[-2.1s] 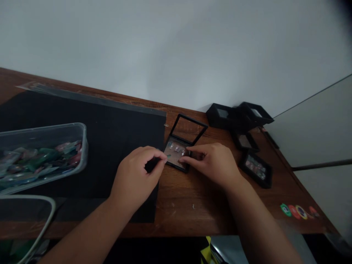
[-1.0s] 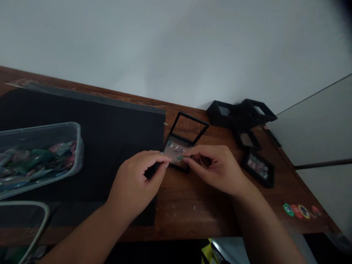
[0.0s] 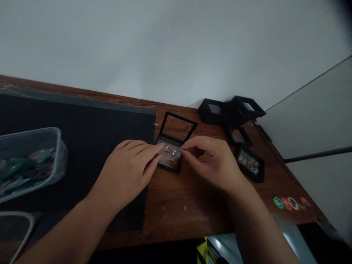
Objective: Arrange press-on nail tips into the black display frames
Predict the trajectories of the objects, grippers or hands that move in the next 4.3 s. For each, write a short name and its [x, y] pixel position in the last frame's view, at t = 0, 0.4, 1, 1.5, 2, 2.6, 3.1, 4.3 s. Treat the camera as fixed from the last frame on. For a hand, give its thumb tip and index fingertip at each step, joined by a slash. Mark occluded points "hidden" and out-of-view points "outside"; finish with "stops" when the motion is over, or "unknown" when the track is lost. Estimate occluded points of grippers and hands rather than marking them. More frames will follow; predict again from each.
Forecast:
green press-on nail tip: [180, 149] [178, 150] [177, 153] [175, 155] [174, 156] [174, 157] [174, 157] [178, 152]
teal press-on nail tip: [155, 157] [153, 154] [150, 149] [153, 151] [157, 152] [159, 152] [165, 167] [168, 177]
left hand: [157, 155]/[163, 145] [154, 157]/[162, 150] [151, 151]/[149, 149] [155, 156]/[154, 154] [156, 158]/[153, 157] [154, 157]/[153, 155] [163, 167]/[158, 172] [161, 172]/[164, 177]
right hand: [185, 153]/[182, 152] [184, 153]/[181, 153] [183, 155]/[181, 154] [181, 157]/[181, 158] [179, 158]/[178, 160] [180, 159]/[178, 160] [181, 157]/[180, 160] [185, 154]/[184, 154]

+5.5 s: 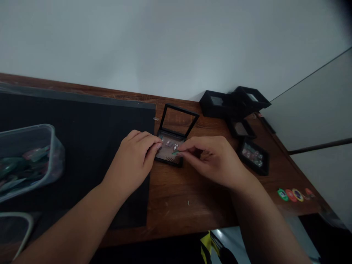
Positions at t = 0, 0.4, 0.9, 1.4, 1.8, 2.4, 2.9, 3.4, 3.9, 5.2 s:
open black display frame: [173, 136] [173, 136] [173, 136] [174, 136] [174, 136] [174, 136] [177, 141] stops
green press-on nail tip: [175, 153] [174, 159] [176, 158] [174, 159] [174, 160] [172, 159] [164, 155] [165, 161] [165, 159] [167, 157]
left hand: [159, 144]/[162, 146] [159, 145]/[162, 139] [162, 149]/[165, 145] [159, 149]/[160, 143] [160, 149]/[160, 144] [157, 148]/[160, 142] [160, 156]/[164, 148] stops
right hand: [183, 154]/[178, 153] [182, 158]/[176, 158] [185, 156]/[177, 157] [185, 158]/[179, 161] [180, 165]/[174, 166] [179, 164]/[174, 166] [171, 157]/[168, 160] [168, 166]/[166, 162] [170, 162]/[165, 155] [179, 152]/[165, 150]

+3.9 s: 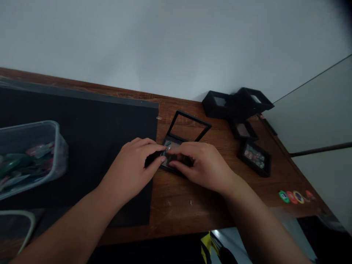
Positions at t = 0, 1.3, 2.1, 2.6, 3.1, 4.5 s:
left hand: [163, 156]/[167, 150] [163, 155]/[167, 145] [165, 157]/[168, 142] [166, 157]/[170, 145] [166, 158]/[170, 149] [167, 158]/[169, 150]
right hand: [173, 162]/[168, 155] [182, 152]/[168, 149] [181, 154]/[176, 147] [185, 152]/[180, 144] [188, 158]/[186, 149] [182, 154]/[180, 149]

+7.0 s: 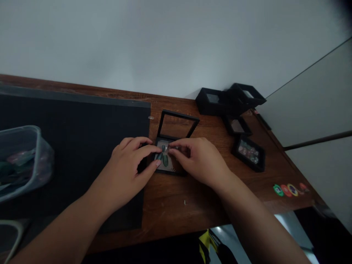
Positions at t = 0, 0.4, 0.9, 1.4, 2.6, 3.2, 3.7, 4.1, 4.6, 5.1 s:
right hand: [173, 151]/[168, 147] [173, 153]/[167, 149] [179, 161]/[180, 160] [183, 159]/[187, 158] [187, 156]/[179, 156] [181, 157]/[176, 146] [178, 158]/[171, 153] [177, 158]/[175, 153] [176, 156]/[177, 153] [176, 155]/[177, 153]

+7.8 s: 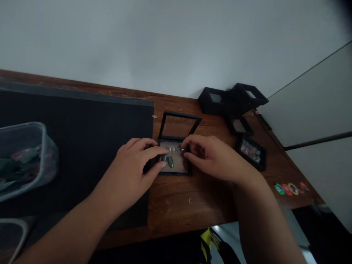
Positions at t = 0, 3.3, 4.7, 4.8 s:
left hand: [163, 160]/[168, 152] [105, 153]/[106, 143] [173, 158]/[170, 154] [174, 158]/[170, 154]
right hand: [188, 154]/[183, 150] [184, 146]/[187, 146] [175, 165]/[172, 161] [176, 164]/[172, 160]

